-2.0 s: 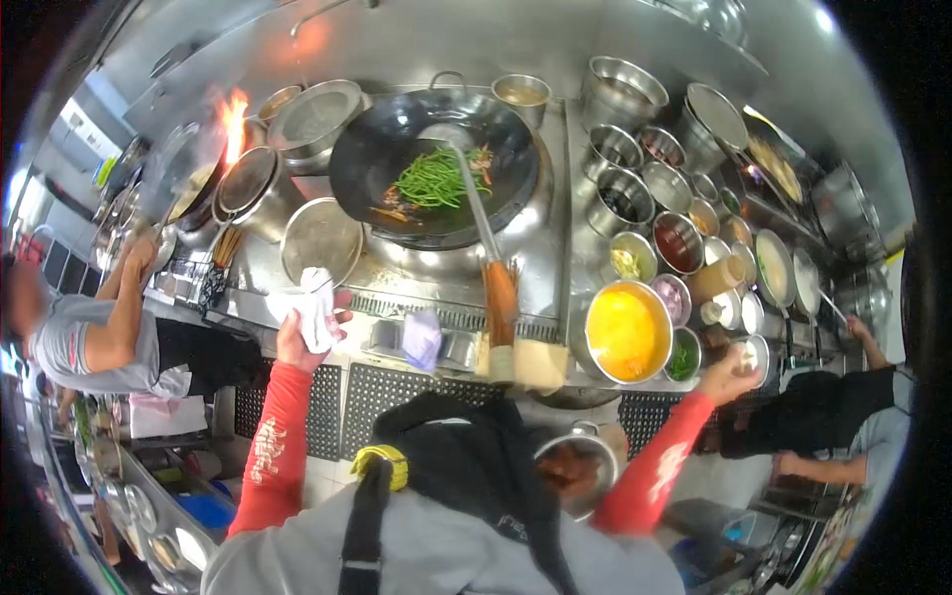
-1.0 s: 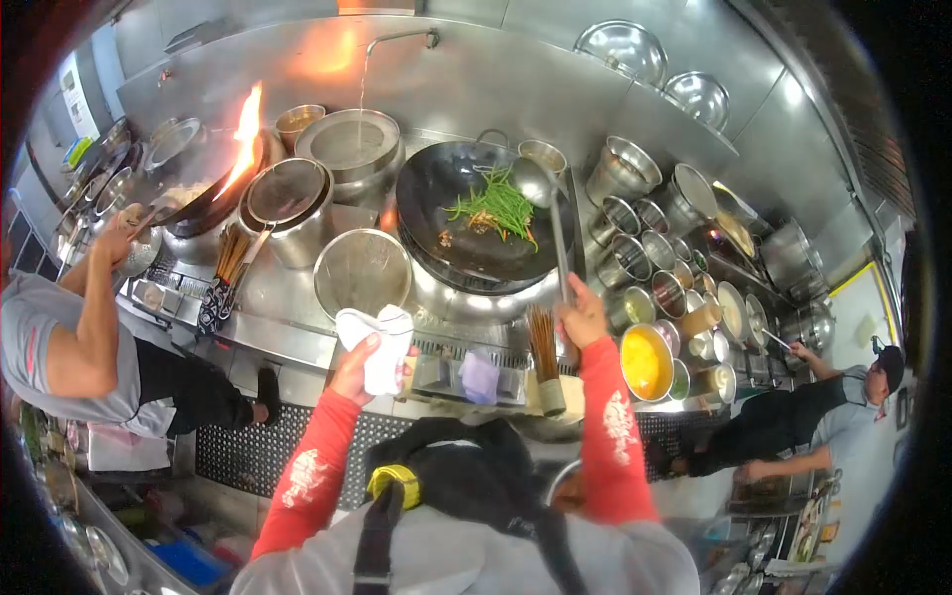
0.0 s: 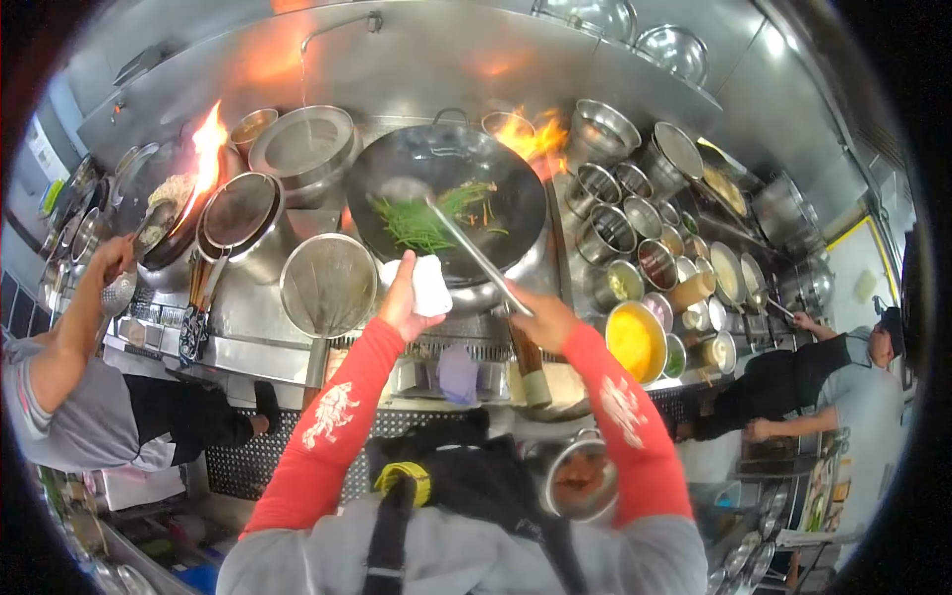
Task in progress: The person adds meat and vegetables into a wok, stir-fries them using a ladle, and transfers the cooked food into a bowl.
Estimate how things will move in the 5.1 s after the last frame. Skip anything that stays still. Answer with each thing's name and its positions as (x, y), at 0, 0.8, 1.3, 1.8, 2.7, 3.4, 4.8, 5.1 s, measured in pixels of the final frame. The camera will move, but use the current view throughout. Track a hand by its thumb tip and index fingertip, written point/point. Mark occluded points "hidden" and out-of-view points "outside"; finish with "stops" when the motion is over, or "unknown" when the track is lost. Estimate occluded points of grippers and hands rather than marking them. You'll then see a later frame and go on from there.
black wok: (446, 204) (451, 227) (453, 210) (453, 210) (450, 205) (445, 203) (432, 237) (438, 233)
metal ladle with wooden handle: (461, 241) (505, 232) (488, 244) (497, 268) (480, 247) (508, 203) (525, 299) (502, 256)
white cloth: (422, 284) (443, 338) (437, 344) (438, 399) (440, 288) (442, 280) (436, 309) (432, 343)
green beans with meat: (424, 220) (456, 177) (445, 219) (457, 232) (450, 219) (421, 216) (405, 249) (413, 191)
left hand: (409, 252)/(435, 265) (455, 318)/(457, 315) (420, 316)/(457, 314) (440, 422)/(469, 393) (427, 258)/(453, 274) (448, 257)/(453, 265) (441, 288)/(446, 294) (448, 319)/(453, 318)
right hand: (522, 313)/(511, 272) (584, 323)/(568, 282) (536, 319)/(535, 289) (461, 370)/(461, 362) (535, 312)/(527, 274) (521, 274)/(529, 243) (642, 378)/(623, 339) (596, 362)/(587, 316)

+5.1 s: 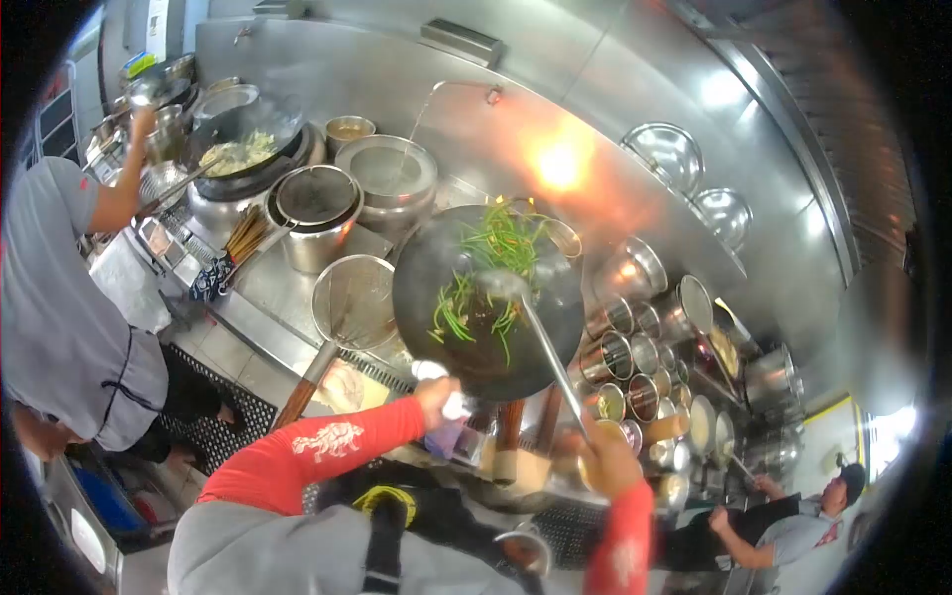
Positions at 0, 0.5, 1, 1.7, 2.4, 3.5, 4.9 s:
black wok: (488, 302) (494, 278) (506, 278) (503, 296) (504, 295) (484, 293) (476, 341)
metal ladle with wooden handle: (543, 339) (551, 303) (519, 333) (546, 311) (526, 303) (529, 373) (499, 416)
white cloth: (443, 390) (462, 335) (459, 336) (446, 386) (446, 382) (450, 353) (406, 410)
green beans with meat: (491, 260) (484, 279) (500, 299) (519, 264) (508, 298) (471, 292) (464, 349)
left hand: (465, 376)/(470, 376) (478, 328)/(478, 332) (478, 329)/(477, 331) (464, 374)/(468, 375) (461, 368)/(465, 370) (465, 343)/(465, 346) (425, 397)/(425, 401)
right hand: (581, 449)/(586, 409) (534, 382)/(547, 359) (538, 414)/(545, 380) (572, 404)/(574, 372) (541, 384)/(551, 359) (579, 455)/(580, 429) (520, 446)/(502, 433)

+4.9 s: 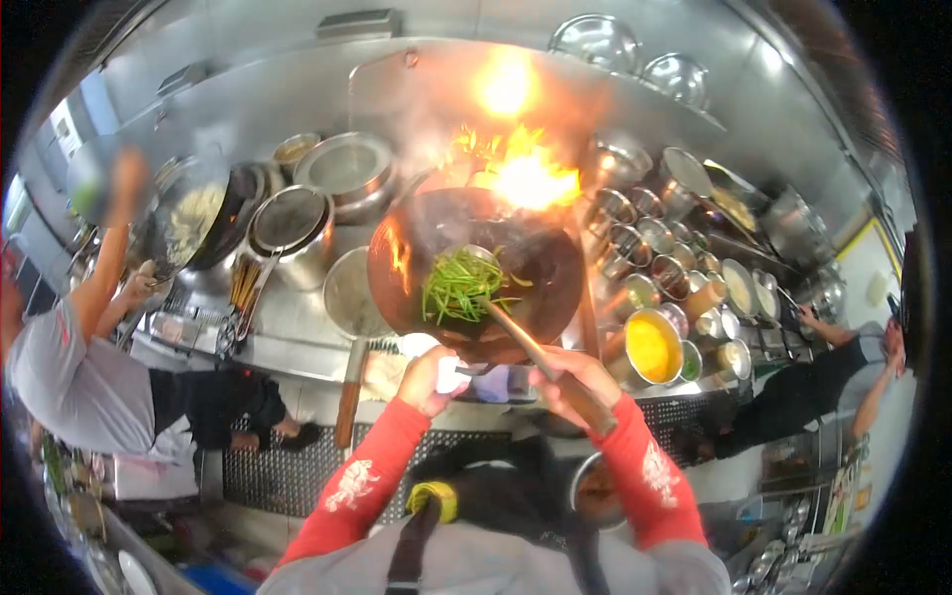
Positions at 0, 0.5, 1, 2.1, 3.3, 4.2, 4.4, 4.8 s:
black wok: (476, 275) (486, 278) (479, 272) (289, 589) outside outside outside outside
metal ladle with wooden handle: (515, 330) (479, 344) (517, 335) (346, 582) outside outside outside outside
white cloth: (439, 366) (452, 379) (452, 376) outside outside outside outside outside
green beans with meat: (463, 284) (457, 288) (475, 282) outside outside outside stops
left hand: (451, 347)/(453, 351) (461, 361)/(466, 364) (471, 360)/(473, 361) outside outside outside outside outside
right hand: (552, 355)/(531, 350) (519, 424)/(524, 415) (580, 369)/(546, 377) (412, 563)/(386, 555) outside (249, 577)/(230, 590) (247, 592)/outside (275, 585)/outside

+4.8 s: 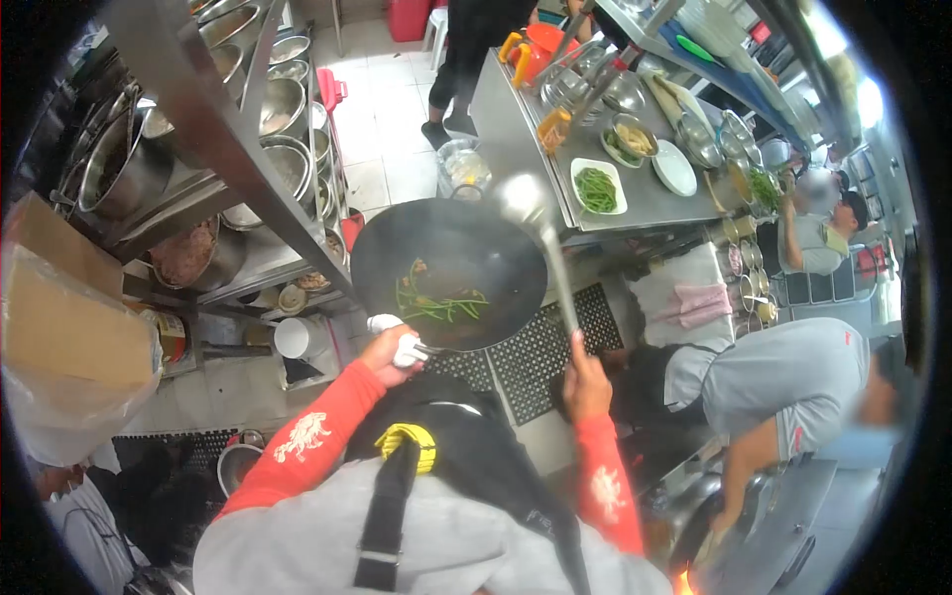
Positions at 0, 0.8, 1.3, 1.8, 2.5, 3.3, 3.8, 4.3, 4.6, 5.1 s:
black wok: (449, 275) (453, 272) (447, 258) (441, 300) (438, 266) (457, 289) (452, 276) (513, 248) (535, 297) (626, 533)
metal ladle with wooden handle: (556, 268) (469, 334) (535, 277) (442, 310) (581, 274) (627, 240) (635, 232) (682, 288) (635, 422) hidden
white cloth: (400, 341) (402, 337) (396, 341) (392, 352) (370, 344) (387, 360) (383, 367) (389, 348) (369, 356) (474, 508)
left hand: (414, 329)/(415, 333) (415, 332)/(416, 336) (411, 338)/(414, 342) (406, 345)/(406, 348) (386, 339)/(389, 343) (400, 353)/(404, 358) (396, 363)/(401, 366) (401, 351)/(409, 352) (378, 363)/(392, 362) (462, 527)/(471, 524)
right hand: (571, 369)/(580, 334) (518, 413)/(510, 372) (517, 347)/(534, 318) (457, 341)/(454, 327) (595, 321)/(593, 294) (608, 286)/(628, 263) (611, 299)/(634, 271) (637, 414)/(664, 365) (545, 538)/(593, 494) unknown

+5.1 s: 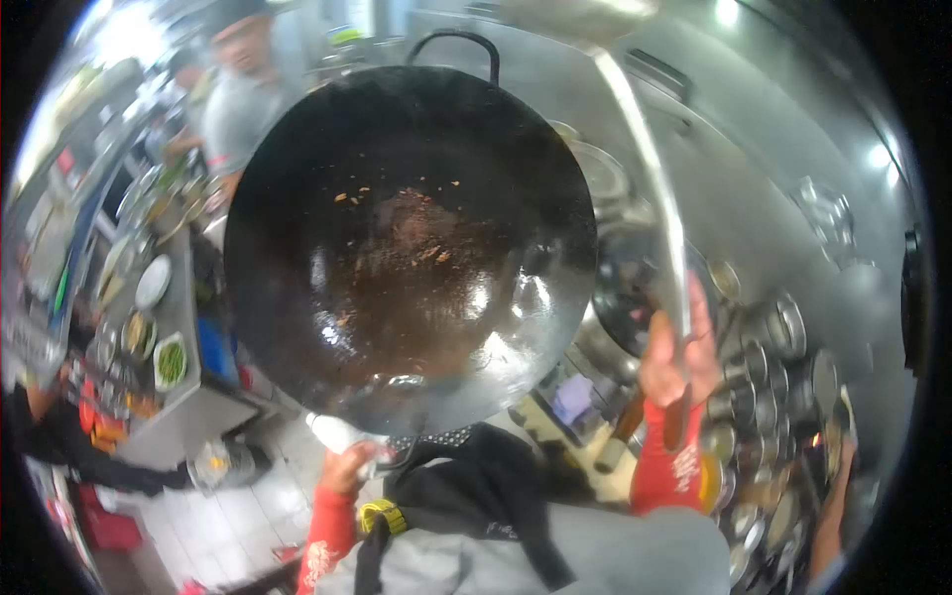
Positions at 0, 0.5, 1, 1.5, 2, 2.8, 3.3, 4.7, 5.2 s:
black wok: (411, 250) (631, 296) (655, 288) stops
metal ladle with wooden handle: (654, 171) (743, 303) (752, 228) (612, 190) (655, 217) (616, 328) (637, 287) (658, 290) (654, 456)
white cloth: (348, 443) (588, 327) (617, 300) (485, 285) (520, 282) (627, 290) (559, 245) (547, 311) (587, 373)
left hand: (370, 448)/(376, 437) (599, 327)/(602, 334) (631, 295)/(632, 306) (503, 281)/(508, 293) (531, 284)/(536, 301) (627, 276)/(633, 293) (559, 249)/(570, 262) (554, 319)/(566, 323) (597, 382)/(597, 383)
right hand: (702, 355)/(679, 271) (740, 318)/(739, 314) (743, 259)/(748, 245) (613, 189)/(616, 190) (668, 216)/(665, 220) (550, 393)/(584, 370) (612, 360)/(637, 336) (674, 314)/(672, 307) (594, 519)/(624, 508)

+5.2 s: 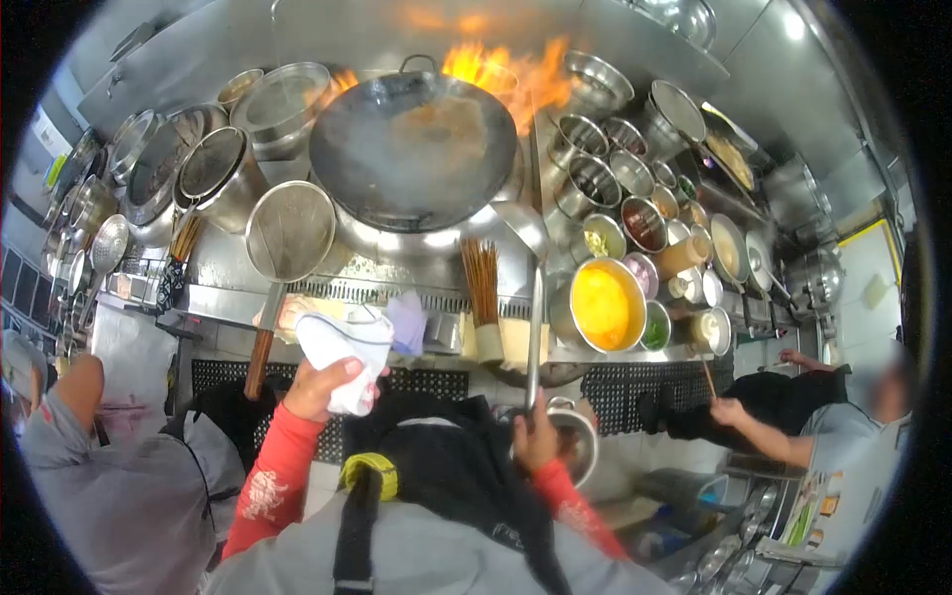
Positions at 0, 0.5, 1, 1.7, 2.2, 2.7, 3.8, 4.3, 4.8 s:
metal ladle with wooden handle: (537, 305) (518, 310) (516, 318) stops
white cloth: (345, 354) (313, 322) (252, 326) (376, 221) (348, 210) (345, 209) (335, 203) (349, 203) (341, 202)
bamboo wok brush: (483, 299) (483, 298) (518, 170) (439, 163) (372, 107) (378, 181) (382, 148) (407, 169) (447, 154)
left hand: (356, 363)/(372, 344) (320, 325)/(340, 301) (256, 323)/(275, 310) (380, 196)/(396, 211) (367, 197)/(374, 205) (364, 201)/(373, 211) (347, 196)/(354, 213) (357, 197)/(356, 216) (350, 195)/(357, 204)
right hand: (522, 420)/(543, 390) (482, 343)/(505, 321) (524, 232)/(543, 189) (417, 149)/(415, 144) (367, 120)/(376, 116) (368, 153)/(375, 146) (384, 167)/(390, 152) (390, 185)/(393, 169) (453, 152)/(450, 140)

